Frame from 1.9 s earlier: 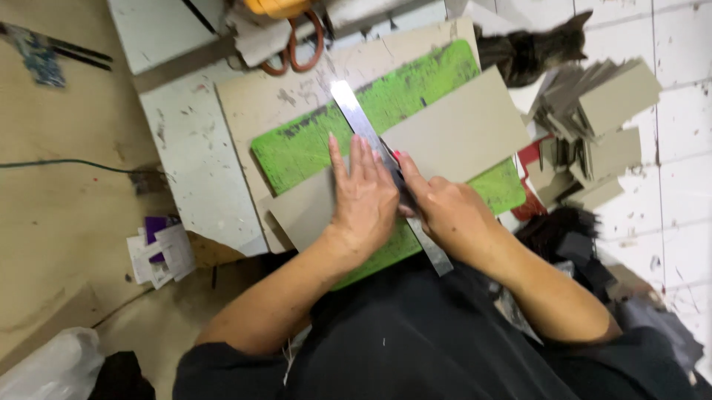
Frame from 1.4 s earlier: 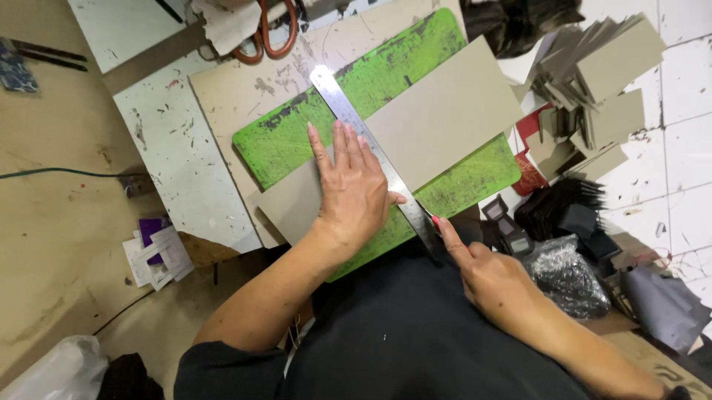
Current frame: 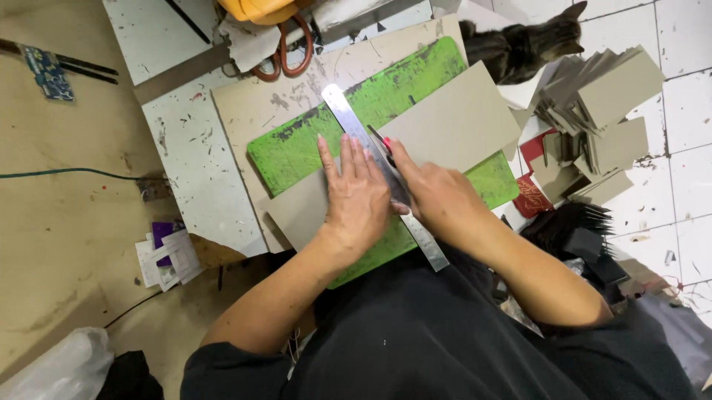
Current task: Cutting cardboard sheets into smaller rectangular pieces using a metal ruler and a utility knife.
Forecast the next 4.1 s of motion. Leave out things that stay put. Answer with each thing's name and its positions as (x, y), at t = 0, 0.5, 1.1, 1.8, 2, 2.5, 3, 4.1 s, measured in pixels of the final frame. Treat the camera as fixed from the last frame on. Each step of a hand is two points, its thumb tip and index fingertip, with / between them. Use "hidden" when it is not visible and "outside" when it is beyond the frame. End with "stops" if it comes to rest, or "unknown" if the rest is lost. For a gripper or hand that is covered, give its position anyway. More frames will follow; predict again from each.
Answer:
red utility knife: (388, 144) (435, 236) (386, 154) (393, 153) (382, 148) (438, 230) (387, 155) (406, 195)
right hand: (413, 190)/(390, 145) (463, 278)/(443, 234) (402, 199)/(388, 150) (424, 203)/(400, 156) (407, 192)/(383, 144) (471, 274)/(446, 224) (418, 209)/(394, 163) (432, 241)/(411, 190)

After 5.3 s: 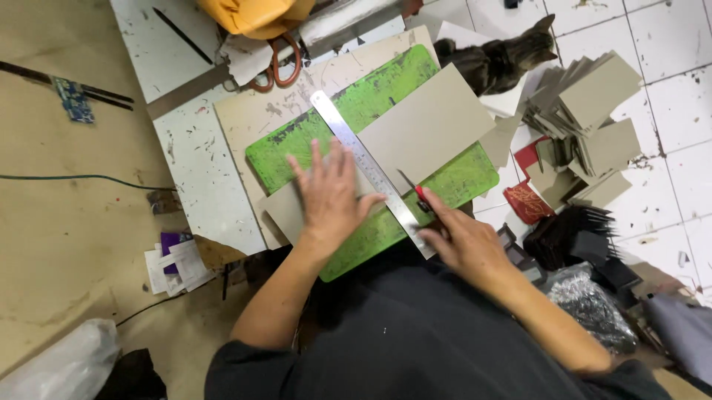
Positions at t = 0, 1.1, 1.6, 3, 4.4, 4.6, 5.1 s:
steel ruler: (370, 171) (322, 132) (311, 125) stops
red utility knife: (422, 194) (340, 205) (353, 197) stops
stack of grey cardboard sheets: (425, 127) (425, 127) (440, 110) (418, 164) (430, 176) (434, 183) (542, 191)
small grey cardboard rectangle: (298, 206) (252, 196) (407, 140) (435, 163) (463, 166) (466, 157) (452, 148)
left hand: (380, 196)/(342, 149) (185, 240)/(177, 241) (356, 153)/(352, 141) (373, 179)/(360, 152) (467, 225)/(427, 145) (453, 210)/(423, 137) (436, 202)/(417, 134)
right hand: (422, 239)/(420, 191) (351, 224)/(349, 193) (473, 108)/(481, 84) (487, 158)/(498, 124) (456, 199)/(466, 180) (462, 199)/(471, 174) (603, 213)/(616, 199)

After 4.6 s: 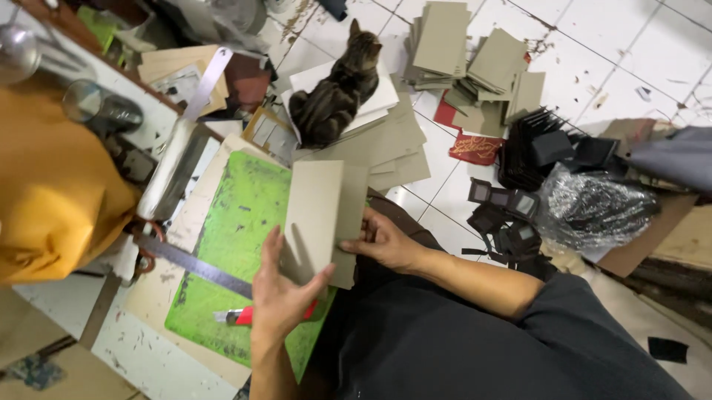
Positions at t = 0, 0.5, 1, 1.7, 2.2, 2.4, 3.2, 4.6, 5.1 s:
stack of grey cardboard sheets: (352, 220) (454, 152) (498, 60) (498, 60) hidden hidden hidden hidden hidden
small grey cardboard rectangle: (313, 220) (303, 216) (302, 215) (297, 214) (322, 252) (311, 228) (312, 234) (294, 279) (300, 266)
long grey cardboard strips: (373, 150) (373, 150) (373, 150) (373, 150) (341, 138) (343, 129) (410, 77) (196, 304) (219, 274)
left hand: (331, 270)/(274, 225) (330, 260)/(268, 226) (331, 256)/(273, 227) (332, 256)/(272, 221) (306, 275)/(294, 263) (339, 257)/(285, 239) (288, 269)/(286, 265) (220, 277)/(169, 287) (223, 264)/(192, 269)
right hand: (345, 246)/(342, 217) (480, 161)/(486, 138) (517, 104)/(515, 110) (391, 171)/(401, 167) (383, 145)/(407, 133) (392, 142)/(397, 141) (516, 90)/(528, 58) (376, 166)/(380, 121) (373, 247)/(337, 248)

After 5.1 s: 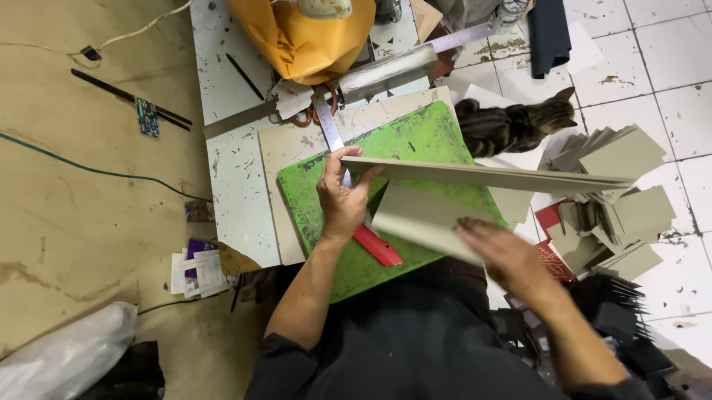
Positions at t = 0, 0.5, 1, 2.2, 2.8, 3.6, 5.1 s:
steel ruler: (336, 147) (336, 147) (336, 147) (340, 186) (360, 202) (440, 272) (632, 86)
red utility knife: (375, 244) (375, 244) (375, 244) (390, 239) (411, 262) (535, 330) (643, 164)
small grey cardboard rectangle: (432, 222) (435, 182) (429, 186) hidden hidden hidden hidden
long grey cardboard strips: (487, 177) (497, 168) (501, 160) (499, 162) (480, 163) stops
left hand: (382, 170)/(360, 154) (381, 177)/(365, 153) (382, 195)/(380, 183) (376, 185)/(378, 178) (351, 185)/(352, 178) (350, 184)/(348, 171) (350, 195)/(329, 173)
right hand: (474, 259)/(456, 235) (469, 182)/(493, 178) (471, 165)/(475, 136) (396, 259)/(404, 231) (432, 283)/(432, 257) (537, 346)/(509, 298) (613, 167)/(616, 189)

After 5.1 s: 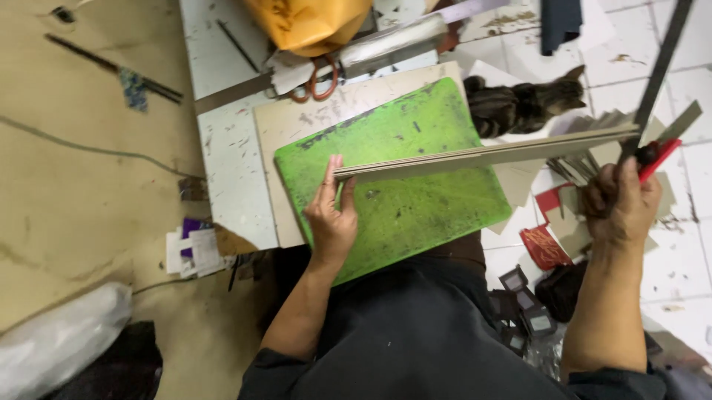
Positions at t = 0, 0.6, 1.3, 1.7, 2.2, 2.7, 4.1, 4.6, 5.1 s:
steel ruler: (659, 73) (655, 79) (606, 50) (498, 52) (505, 95) (427, 137) (439, 163) stops
red utility knife: (661, 158) (644, 148) (621, 125) (528, 84) (522, 162) (465, 214) (503, 108) (526, 144) (493, 235)
long grey cardboard strips: (487, 156) (491, 157) (456, 169) (408, 164) (404, 163) (403, 162) (396, 167) (398, 157) (408, 156)
left hand: (353, 180)/(331, 158) (357, 183)/(343, 164) (332, 202)/(325, 199) (311, 203)/(305, 214) (309, 203)/(305, 213) (303, 203)/(301, 204) (289, 222)/(291, 209) (375, 207)/(335, 159) (410, 209)/(381, 136)
right hand: (628, 160)/(628, 182) (618, 144)/(608, 146) (580, 132)/(596, 146) (505, 102)/(510, 107) (495, 169)/(507, 160) (458, 220)/(471, 194) (496, 115)/(505, 126) (510, 150)/(521, 154) (474, 248)/(497, 237)

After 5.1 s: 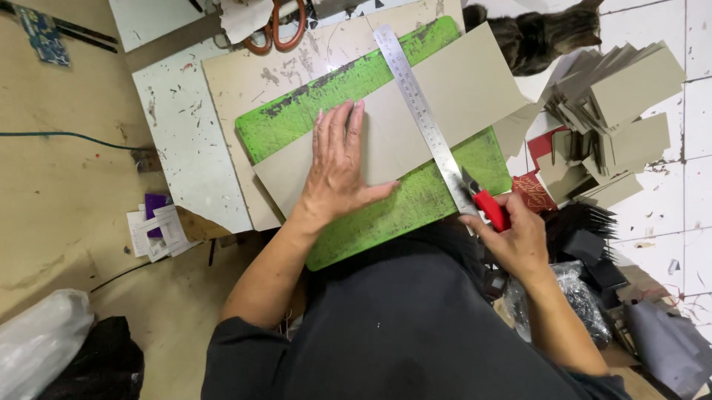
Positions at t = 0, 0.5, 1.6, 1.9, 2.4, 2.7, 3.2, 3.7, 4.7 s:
steel ruler: (426, 124) (423, 117) (374, 133) (374, 133) (374, 135) (373, 134) (373, 133) (372, 134) (381, 150)
red utility knife: (487, 207) (469, 216) (422, 234) (421, 234) (419, 236) (419, 233) (420, 233) (419, 234) (418, 144)
left hand: (397, 185)/(361, 102) (398, 184)/(363, 105) (369, 137)/(363, 110) (368, 138)/(363, 110) (367, 139)/(363, 112) (366, 137)/(363, 112) (366, 138)/(362, 113) (368, 138)/(361, 109) (403, 180)/(362, 114)
right hand: (466, 221)/(491, 208) (454, 225)/(467, 190) (419, 237)/(418, 200) (418, 236)/(417, 201) (415, 237)/(415, 203) (417, 236)/(416, 200) (419, 235)/(415, 201) (420, 235)/(420, 200) (434, 183)/(426, 142)

